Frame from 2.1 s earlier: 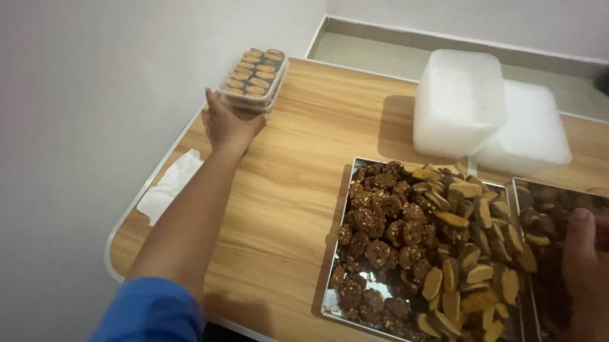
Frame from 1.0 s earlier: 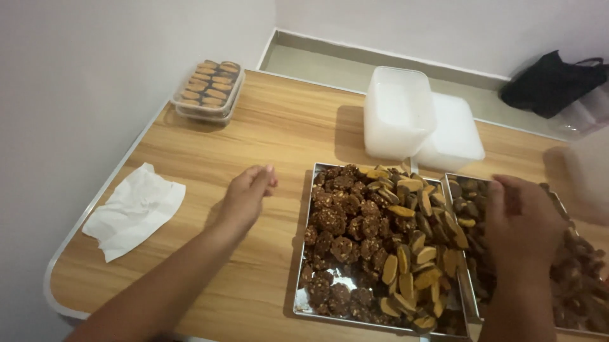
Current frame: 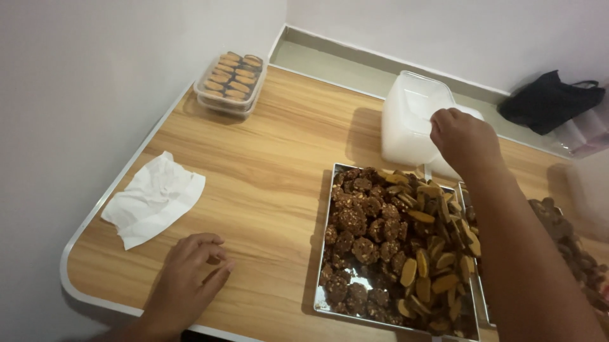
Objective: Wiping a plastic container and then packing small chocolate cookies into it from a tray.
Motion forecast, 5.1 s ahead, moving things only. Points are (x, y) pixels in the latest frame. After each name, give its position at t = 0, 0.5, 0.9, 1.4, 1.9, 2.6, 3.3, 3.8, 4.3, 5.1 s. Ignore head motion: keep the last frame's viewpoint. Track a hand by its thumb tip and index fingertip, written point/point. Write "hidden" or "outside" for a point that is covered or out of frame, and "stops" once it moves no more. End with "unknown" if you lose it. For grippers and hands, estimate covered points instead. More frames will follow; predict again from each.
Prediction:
clear plastic container: (422, 106) (423, 86) (136, 215) (75, 267) (21, 250) (59, 296) outside outside outside outside
white paper tissue: (153, 199) (153, 199) (153, 199) (202, 189) (201, 171) outside (19, 279) (8, 324) outside (72, 290)
left hand: (228, 267)/(224, 262) (224, 262)/(223, 256) (28, 317)/(114, 180) outside/(84, 186) outside/(29, 170) (7, 304)/(75, 248) outside/(25, 252) outside outside/(55, 254) outside
right hand: (435, 127)/(440, 127) (449, 99)/(450, 99) (202, 255)/(200, 242) (204, 217)/(201, 168) (196, 171)/(190, 151) outside outside outside outside (106, 330)/(74, 311)

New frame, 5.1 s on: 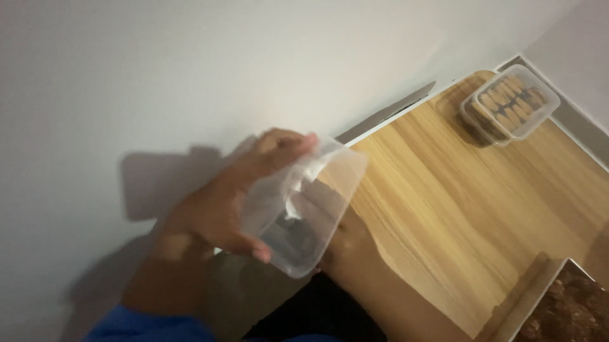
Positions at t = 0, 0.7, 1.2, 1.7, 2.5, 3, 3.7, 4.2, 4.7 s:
clear plastic container: (304, 204) (318, 177) (421, 211) (462, 236) (493, 303) stops
white paper tissue: (301, 188) (379, 175) (399, 199) stops
round chocolate nut cookie: hidden hidden hidden hidden hidden hidden hidden (467, 296) (454, 300)
left hand: (259, 259)/(308, 144) (260, 152)/(343, 112) (380, 164)/(430, 179) (436, 188)/(464, 207) (467, 197)/(451, 202) (482, 212)/(480, 226) (532, 224)/(518, 237) (536, 228)/(508, 236) (519, 247)/(514, 250)
right hand: (298, 232)/(294, 204) (351, 224)/(347, 189) outside outside outside outside outside (464, 307)/(465, 299) (488, 333)/(474, 304)

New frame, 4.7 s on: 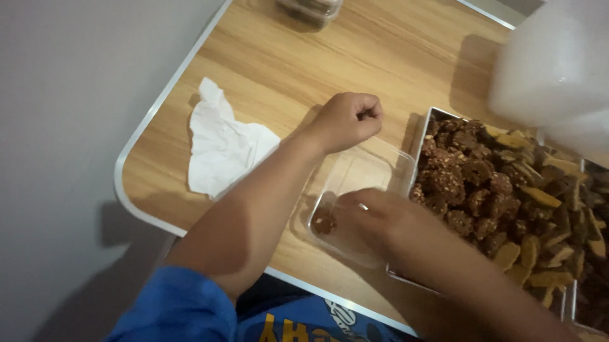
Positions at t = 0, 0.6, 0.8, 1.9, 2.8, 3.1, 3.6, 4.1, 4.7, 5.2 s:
round chocolate nut cookie: hidden hidden hidden hidden (388, 199) (341, 181) stops
round chocolate nut cookie: hidden hidden hidden hidden hidden hidden hidden hidden (430, 183) (352, 165)
left hand: (377, 123)/(374, 129) (371, 117)/(359, 126) (373, 116)/(354, 123) (377, 123)/(378, 128) stops
right hand: (367, 230)/(344, 211) (439, 198)/(444, 163) (436, 198)/(436, 168) (405, 244)/(411, 222) (385, 213)/(387, 194) (356, 188)/(348, 176) (416, 180)/(405, 164) (414, 211)/(423, 185) (427, 204)/(434, 176) (361, 182)/(364, 169)

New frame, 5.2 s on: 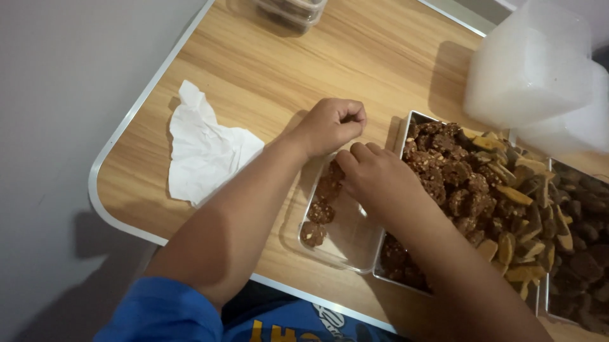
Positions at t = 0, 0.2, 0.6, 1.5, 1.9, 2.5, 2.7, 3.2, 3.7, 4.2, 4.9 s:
round chocolate nut cookie: hidden hidden hidden (356, 237) (336, 244) (334, 238) (327, 239) stops
round chocolate nut cookie: hidden hidden hidden hidden hidden hidden hidden hidden (370, 215) (342, 222) (335, 222)
right hand: (346, 185)/(349, 172) (353, 175)/(351, 169) (417, 200)/(410, 183) (357, 251)/(342, 228) (336, 254)/(332, 255) (340, 241)/(323, 229) (378, 224)/(360, 213) (429, 208)/(431, 173) (373, 235)/(366, 210) (349, 237)/(350, 229) (427, 185)/(424, 166)

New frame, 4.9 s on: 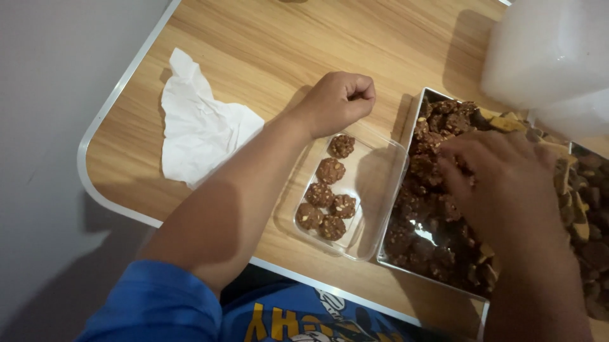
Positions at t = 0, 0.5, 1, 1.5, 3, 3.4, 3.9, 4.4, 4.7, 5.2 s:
round chocolate nut cookie: hidden (428, 141) (358, 183) (351, 187) stops
round chocolate nut cookie: hidden hidden hidden hidden hidden (410, 209) (367, 230) (353, 230) stops
right hand: (440, 169)/(438, 149) (436, 153)/(425, 127) (368, 194)/(358, 175) (397, 171)/(388, 155) (431, 175)/(425, 156) (416, 225)/(409, 193) (358, 256)/(353, 221) (359, 250)/(357, 233) (346, 251)/(359, 240) (361, 229)/(355, 224)

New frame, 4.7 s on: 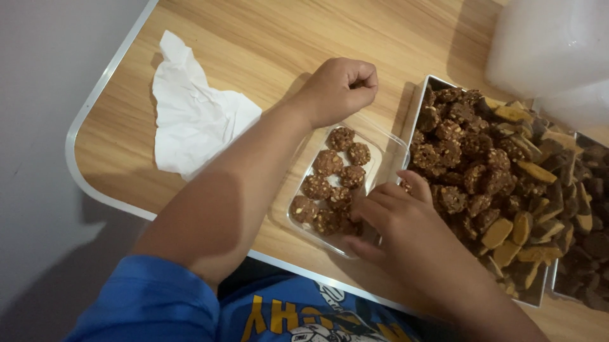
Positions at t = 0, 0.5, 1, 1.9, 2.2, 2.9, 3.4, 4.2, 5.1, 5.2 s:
round chocolate nut cookie: (350, 223) (348, 221) (345, 225) (339, 236) stops
round chocolate nut cookie: hidden hidden hidden hidden (403, 235) (383, 175) (374, 166) stops
round chocolate nut cookie: hidden hidden hidden hidden hidden hidden hidden (407, 190) (362, 193) (361, 192)
left hand: (369, 93)/(363, 103) (368, 94)/(362, 103) (368, 94)/(360, 103) (362, 118)/(373, 125) (361, 125)/(374, 129) stops
right hand: (344, 244)/(358, 233) (360, 222)/(354, 216) (331, 245)/(355, 219) (407, 240)/(408, 212) (394, 248)/(400, 230) (376, 187)/(387, 182) (385, 181)/(381, 175) (403, 204)/(416, 177) (362, 208)/(379, 188) (360, 209)/(367, 179)

